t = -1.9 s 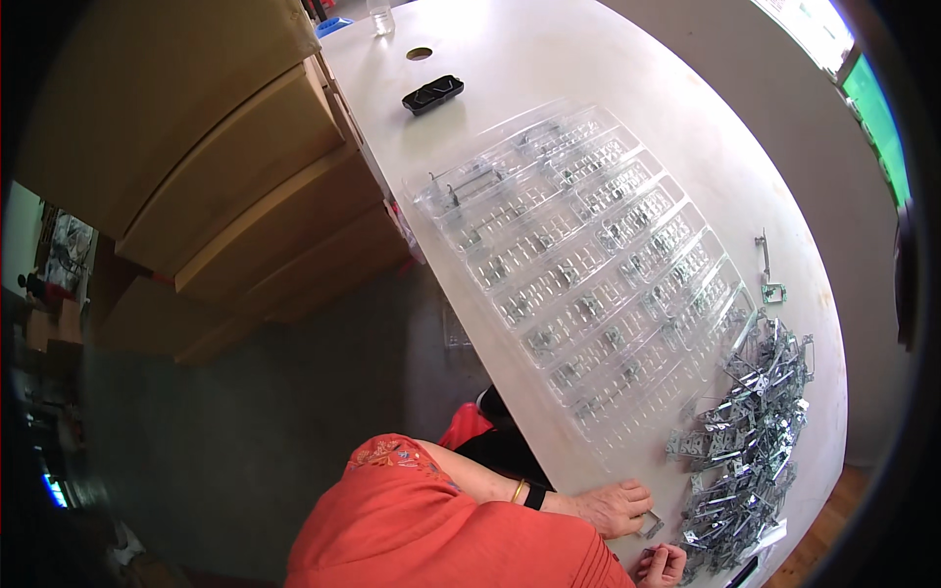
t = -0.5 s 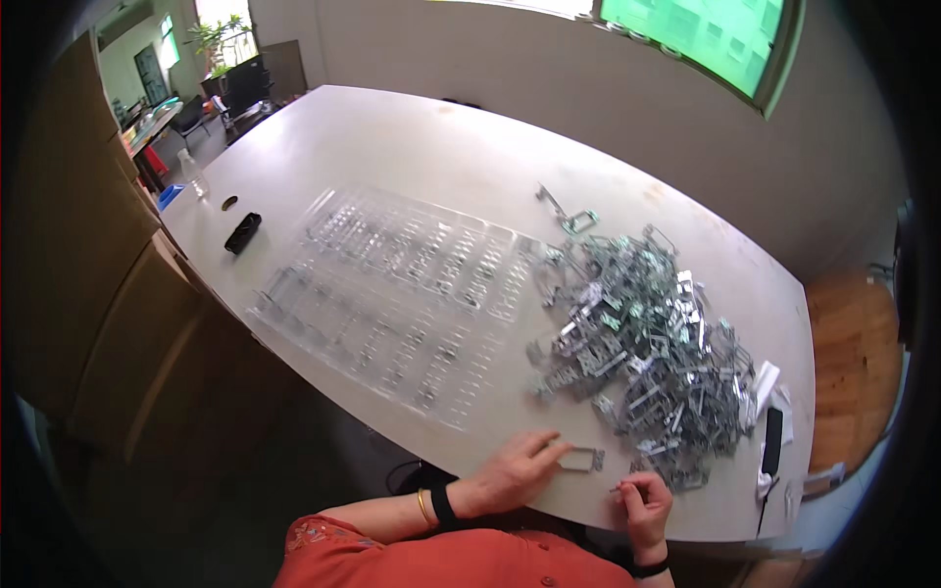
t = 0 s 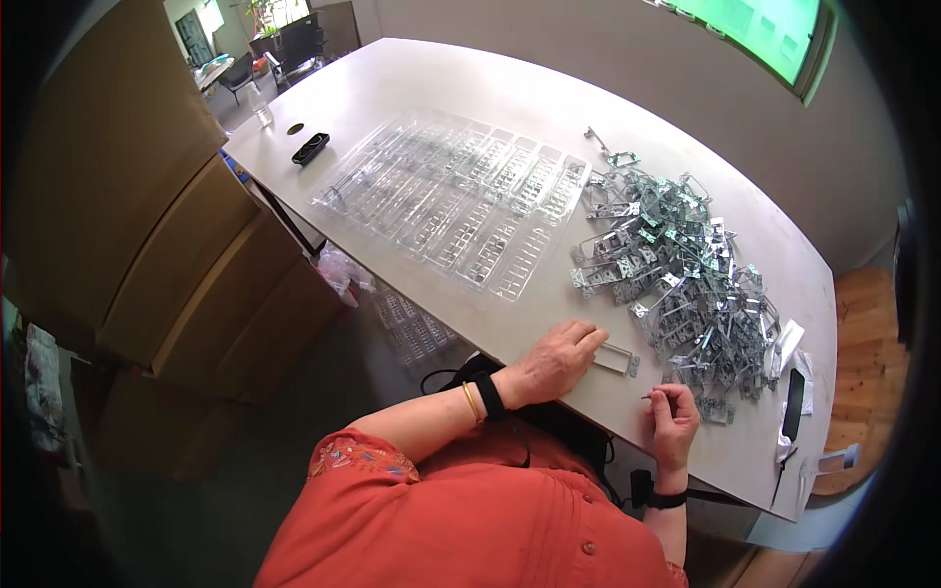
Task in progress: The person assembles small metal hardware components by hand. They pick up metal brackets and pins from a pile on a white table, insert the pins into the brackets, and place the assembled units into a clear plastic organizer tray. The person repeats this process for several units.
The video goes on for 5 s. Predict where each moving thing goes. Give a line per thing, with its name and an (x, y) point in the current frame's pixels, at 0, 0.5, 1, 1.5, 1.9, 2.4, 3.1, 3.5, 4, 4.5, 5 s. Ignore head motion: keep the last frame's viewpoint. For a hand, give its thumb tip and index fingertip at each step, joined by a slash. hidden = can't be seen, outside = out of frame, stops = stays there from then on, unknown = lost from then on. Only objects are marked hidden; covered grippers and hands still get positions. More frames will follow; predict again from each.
rectangular metal bracket: (612, 357) (616, 345) (626, 343) (634, 343) (630, 353) (622, 356) (611, 359) stops
thin dark metal pin: (648, 395) (653, 379) (666, 372) (675, 370) (673, 378) (663, 394) (661, 402) (659, 406) (664, 405) (668, 404) (655, 401)
left hand: (590, 356)/(606, 335) (594, 343)/(609, 332) (601, 340)/(617, 331) (612, 341)/(624, 333) (608, 352)/(625, 334) (630, 358)/(629, 341) (721, 398)/(672, 385) (574, 325)/(533, 325) (700, 408)/(705, 377) (689, 467)/(736, 437) (584, 363)/(601, 333)
right hand: (656, 392)/(656, 392) (661, 373)/(660, 373) (675, 365)/(673, 365) (682, 363)/(679, 364) (682, 371)/(679, 371) (674, 389)/(673, 389) (668, 407)/(669, 407) (668, 404)/(668, 402) (674, 405)/(674, 403) (677, 406)/(674, 404) (658, 401)/(659, 398)

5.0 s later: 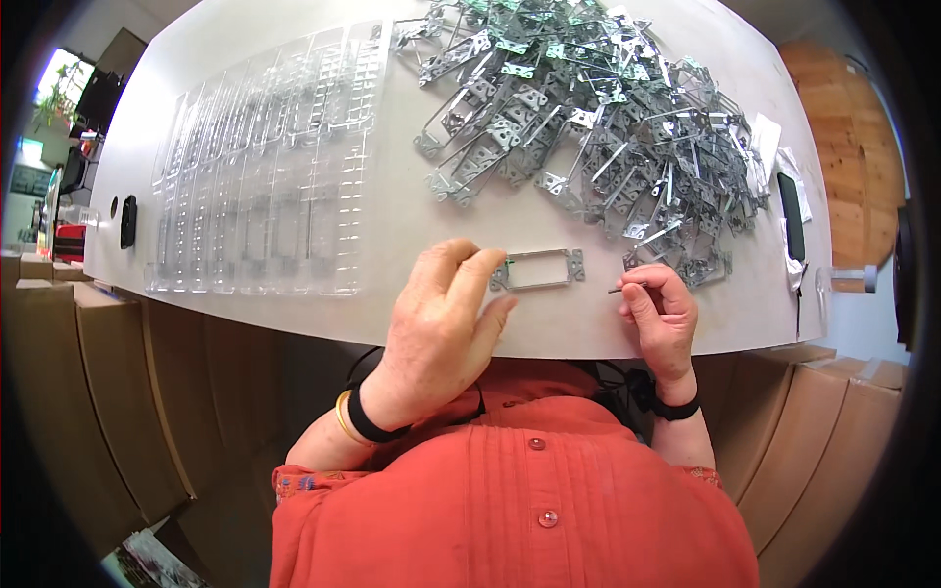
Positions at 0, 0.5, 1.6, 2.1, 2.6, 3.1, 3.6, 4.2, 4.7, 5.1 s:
rectangular metal bracket: (537, 269) (530, 282) (519, 291) (519, 288) (522, 292) (524, 291) (524, 294) (524, 294) (519, 288) (520, 286)
thin dark metal pin: (622, 288) (621, 287) (587, 274) (581, 259) (576, 260) (576, 261) (576, 263) (575, 264) (581, 274) (578, 277)
left hand: (501, 300)/(501, 257) (500, 313)/(510, 273) (484, 286)/(482, 283) (505, 316)/(502, 267) (504, 318)/(508, 272) (506, 321)/(512, 277) (506, 322)/(511, 277) (508, 319)/(510, 275) (502, 313)/(501, 266) (502, 313)/(500, 265)
right hand: (626, 288)/(626, 282) (620, 292)/(623, 284) (585, 278)/(589, 267) (579, 264)/(580, 251) (573, 266)/(573, 250) (572, 266)/(571, 250) (573, 267)/(572, 252) (569, 268)/(571, 256) (581, 277)/(579, 264) (576, 281)/(578, 267)

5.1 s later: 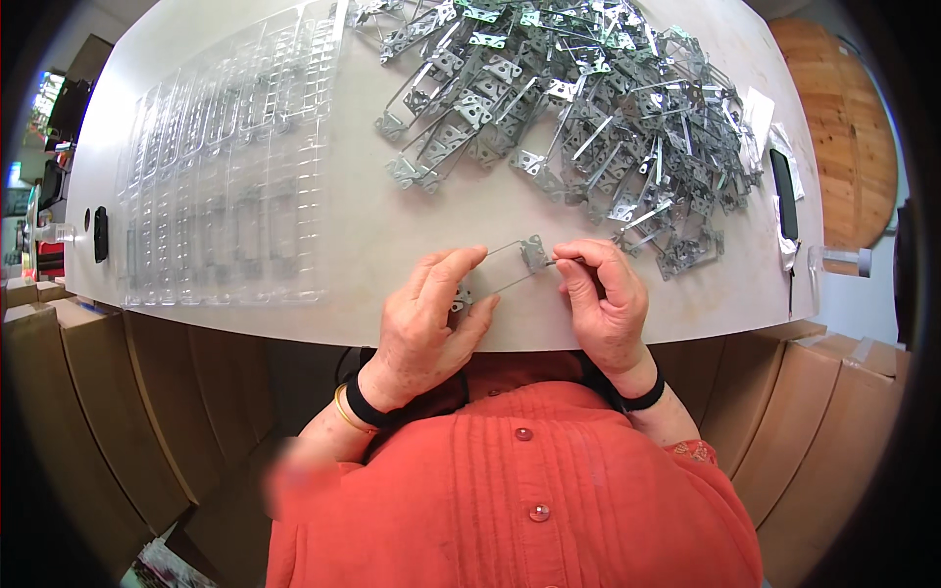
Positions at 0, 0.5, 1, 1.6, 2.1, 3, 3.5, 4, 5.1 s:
rectangular metal bracket: (500, 272) (501, 271) (501, 272) (500, 265) (503, 262) (503, 283) (509, 280) (514, 276) (517, 301)
thin dark metal pin: (562, 260) (560, 260) (563, 261) (561, 261) (563, 264) (549, 286) (547, 272) (547, 271) (569, 263)
left hand: (481, 300)/(477, 251) (483, 300)/(479, 248) (484, 298)/(478, 246) (450, 292)/(437, 271) (455, 275)/(449, 265) (486, 258)/(475, 224) (496, 274)/(489, 247) (517, 306)/(506, 236) (500, 322)/(528, 271)
right hand: (560, 264)/(562, 250) (557, 263)/(559, 251) (560, 263)/(560, 251) (564, 262)/(563, 250) (563, 266)/(564, 255) (541, 290)/(545, 277) (544, 279)/(540, 260) (544, 276)/(553, 263) (564, 266)/(572, 253)

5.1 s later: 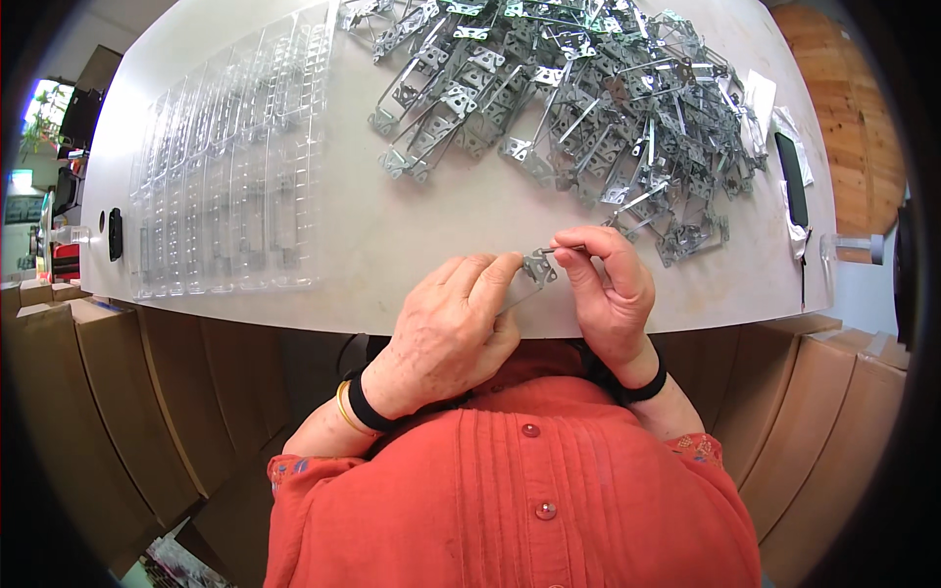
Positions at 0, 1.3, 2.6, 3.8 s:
rectangular metal bracket: (510, 288) (509, 287) (500, 278) (536, 261)
left hand: (494, 310)/(519, 257) (495, 310)/(521, 255) (481, 299)/(500, 244) (527, 267)/(517, 257)
right hand: (558, 252)/(565, 238) (557, 253)/(561, 243) (545, 264)/(548, 250) (574, 252)/(574, 243)

